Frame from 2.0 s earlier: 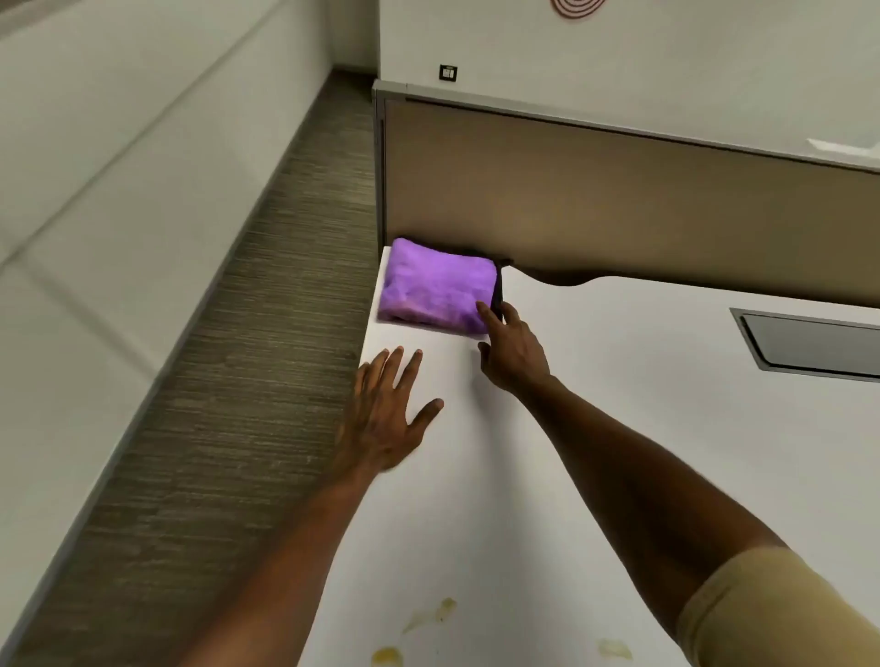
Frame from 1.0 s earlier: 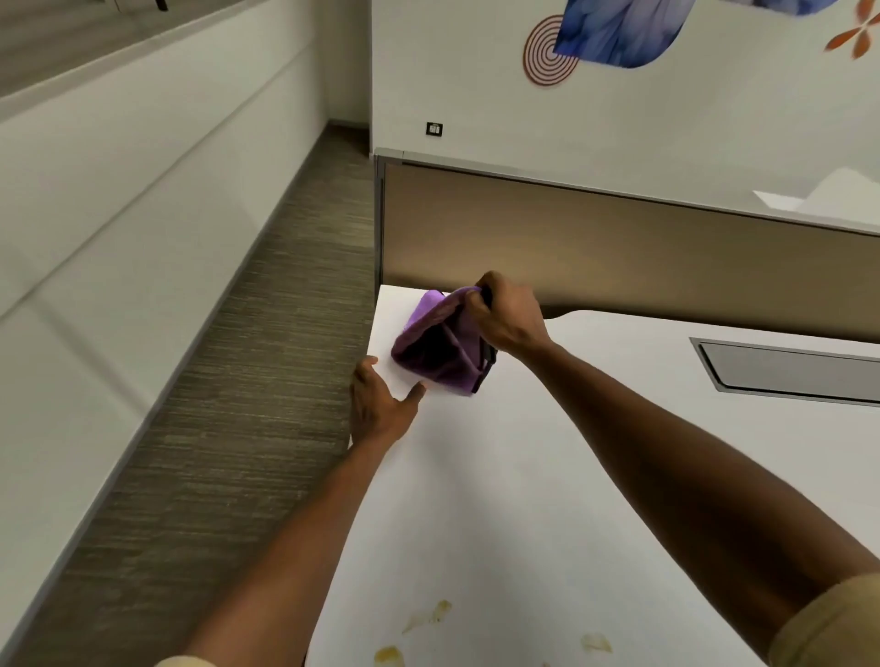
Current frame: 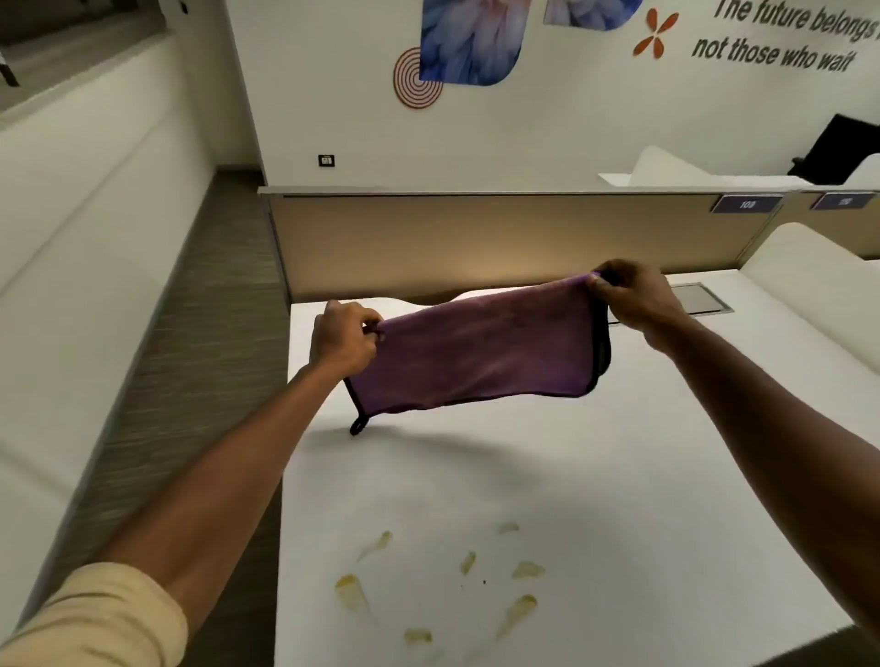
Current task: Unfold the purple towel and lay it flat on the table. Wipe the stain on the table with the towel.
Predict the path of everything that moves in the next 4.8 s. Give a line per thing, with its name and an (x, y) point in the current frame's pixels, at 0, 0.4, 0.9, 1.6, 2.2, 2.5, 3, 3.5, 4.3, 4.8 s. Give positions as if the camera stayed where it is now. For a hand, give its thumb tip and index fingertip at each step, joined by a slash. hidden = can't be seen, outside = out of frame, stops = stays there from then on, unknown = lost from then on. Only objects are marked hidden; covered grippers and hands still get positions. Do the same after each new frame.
purple towel with black trim: (481, 347) (509, 424) (516, 491) (516, 513) (521, 545) (518, 545) (519, 568) (499, 508) (481, 511) (487, 569)
left hand: (377, 336)/(382, 330) (410, 404)/(417, 402) (420, 478)/(427, 450) (366, 489)/(354, 452) stops
right hand: (588, 278)/(588, 287) (616, 451)/(617, 448) (602, 603)/(600, 600) (522, 578)/(514, 527) (518, 623)/(516, 567) (511, 600)/(511, 549) (513, 657)/(514, 595) (490, 539)/(487, 510) (468, 555)/(463, 519) (483, 632)/(472, 583)

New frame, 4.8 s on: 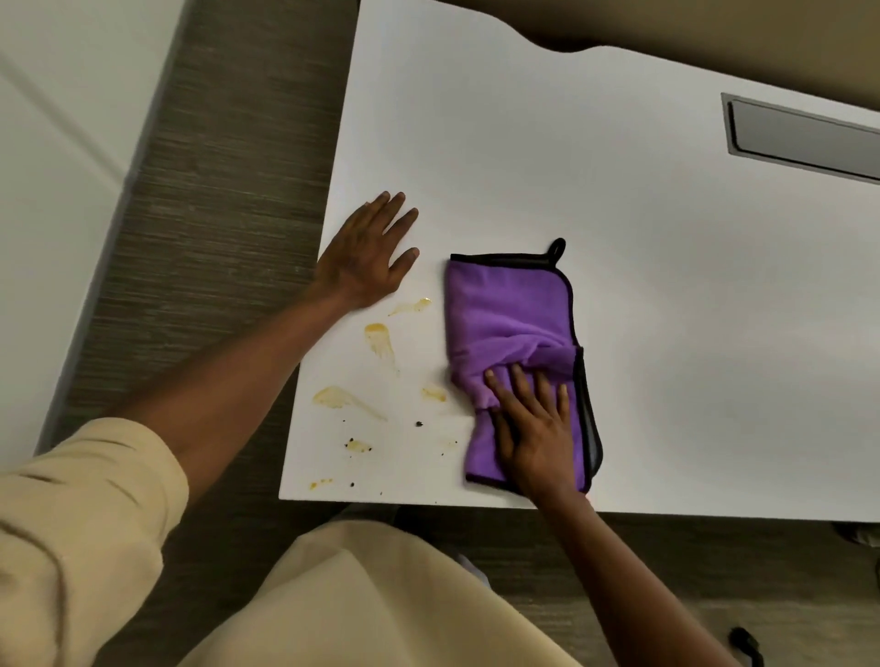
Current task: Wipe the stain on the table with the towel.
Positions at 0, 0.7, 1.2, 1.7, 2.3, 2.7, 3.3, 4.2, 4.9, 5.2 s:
purple towel with black trim: (520, 364) (517, 377) (506, 342) (507, 318) (491, 346) (487, 362) (485, 326) (473, 288) (453, 291) (422, 275)
left hand: (411, 249)/(407, 210) (393, 263)/(394, 222) (383, 262)/(386, 220) (392, 262)/(395, 220) (391, 263)/(395, 221) (389, 269)/(395, 228) (391, 268)/(396, 226) (389, 266)/(394, 225) (388, 257)/(378, 206) (392, 258)/(381, 200)
right hand: (494, 411)/(496, 371) (487, 433)/(491, 390) (460, 400)/(473, 350) (457, 351)/(483, 313) (431, 392)/(457, 349) (428, 430)/(451, 381) (442, 387)/(461, 342) (462, 351)/(450, 316) (462, 342)/(446, 310) (398, 330)/(392, 296)

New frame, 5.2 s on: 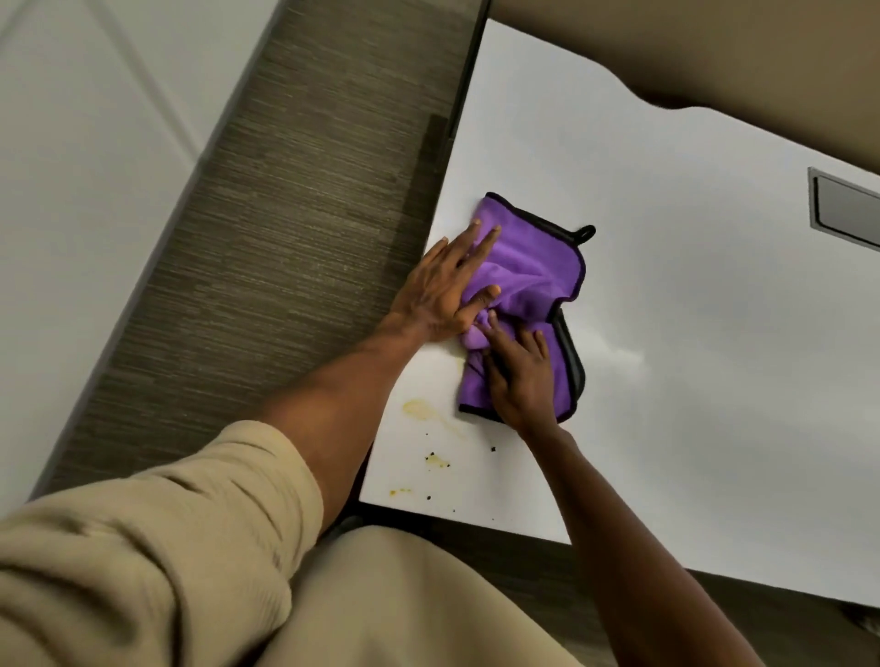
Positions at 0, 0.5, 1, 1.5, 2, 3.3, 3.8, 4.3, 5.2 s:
purple towel with black trim: (520, 305) (532, 326) (554, 354) (535, 374) (527, 425) (524, 408) (508, 416) (547, 415) (504, 428)
left hand: (497, 285)/(493, 229) (498, 287)/(491, 232) (504, 299)/(499, 234) (504, 308)/(502, 245) (506, 309)/(503, 247) (495, 322)/(497, 267) (490, 325)/(493, 268) (484, 321)/(489, 271) (484, 313)/(485, 264)
right hand: (488, 354)/(485, 320) (526, 372)/(521, 341) (572, 416)/(564, 378) (552, 445)/(538, 409) (485, 488)/(495, 451) (482, 443)/(510, 400) (444, 477)/(468, 431) (499, 471)/(522, 429) (476, 510)/(473, 456)

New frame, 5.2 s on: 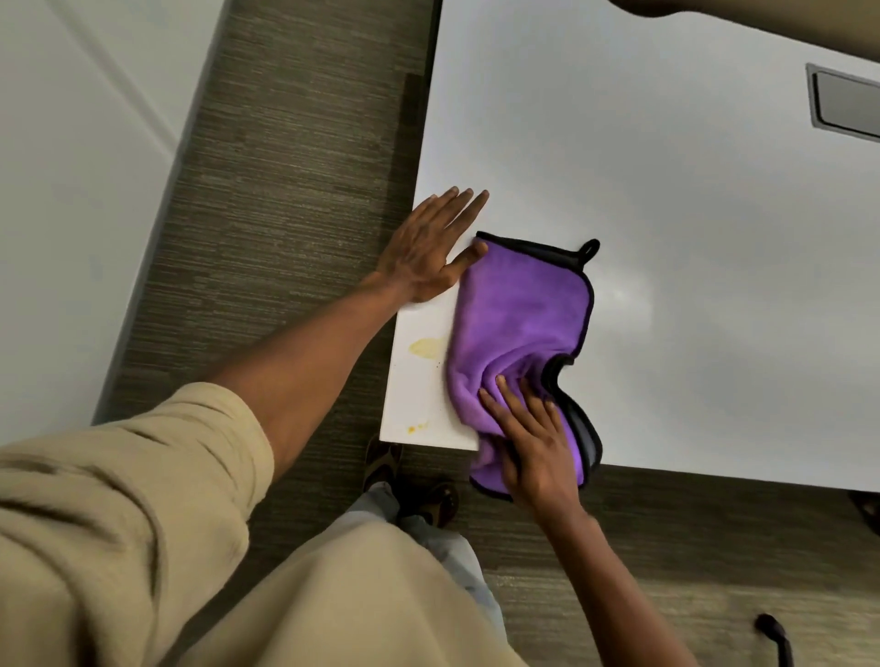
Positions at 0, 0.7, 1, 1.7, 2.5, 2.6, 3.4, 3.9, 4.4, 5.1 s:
purple towel with black trim: (516, 358) (482, 345) (474, 318) (500, 322) (509, 363) (536, 362) (509, 387) (503, 380) (493, 391) (496, 404)
left hand: (483, 243)/(479, 196) (483, 244)/(478, 190) (481, 242)/(477, 189) (486, 245)/(480, 189) (482, 287)/(483, 222) (481, 293)/(484, 226) (483, 314)/(488, 245) (477, 301)/(488, 238) (475, 304)/(495, 245) (478, 318)/(501, 262)
right hand: (496, 440)/(487, 389) (459, 420)/(446, 379) (427, 377)/(429, 330) (447, 375)/(452, 330) (492, 437)/(495, 392) (525, 439)/(534, 393) (463, 452)/(475, 412) (482, 451)/(493, 415) (476, 450)/(488, 419) (481, 456)/(501, 427)

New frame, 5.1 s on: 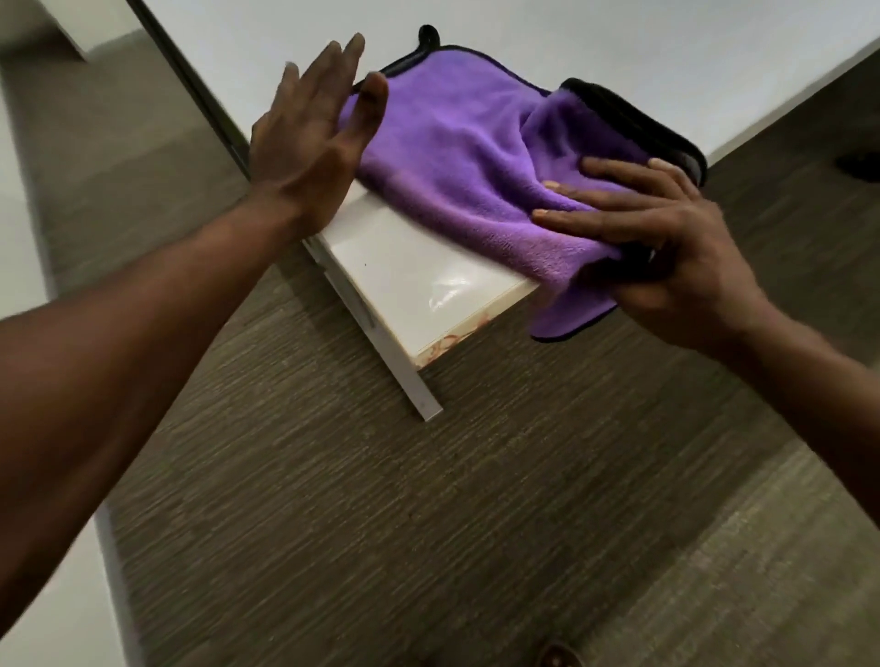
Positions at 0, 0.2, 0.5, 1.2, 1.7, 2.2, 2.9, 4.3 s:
purple towel with black trim: (516, 179) (505, 198) (514, 190) (506, 183) (497, 181) (462, 195) (462, 198) (474, 184)
left hand: (385, 90)/(362, 45) (400, 115)/(398, 62) (399, 106)/(395, 49) (399, 98)/(390, 54) (394, 95)/(385, 58) (389, 88)/(385, 60) (389, 92)/(381, 59) (394, 92)/(377, 60)
right hand: (568, 274)/(552, 202) (536, 292)/(525, 224) (539, 296)/(534, 216) (495, 315)/(502, 234) (535, 317)/(505, 232) (490, 314)/(447, 262) (500, 261)/(473, 233) (477, 319)/(469, 256)

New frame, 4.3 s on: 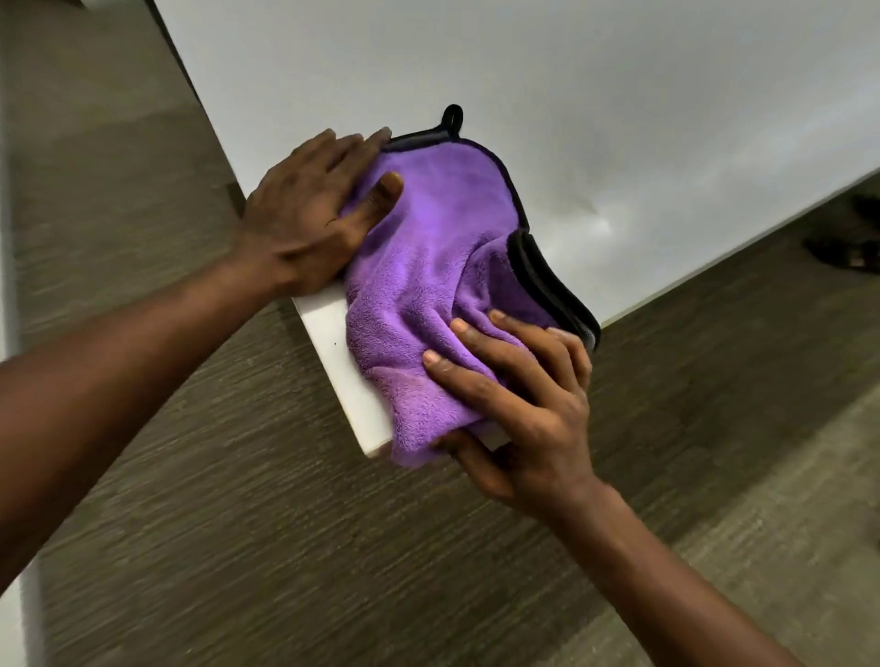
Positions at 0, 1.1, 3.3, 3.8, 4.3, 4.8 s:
purple towel with black trim: (451, 286) (430, 299) (302, 249) (372, 249) (437, 249) (447, 274)
right hand: (434, 418)/(437, 353) (420, 419)/(408, 368) (301, 358)/(295, 347) unknown

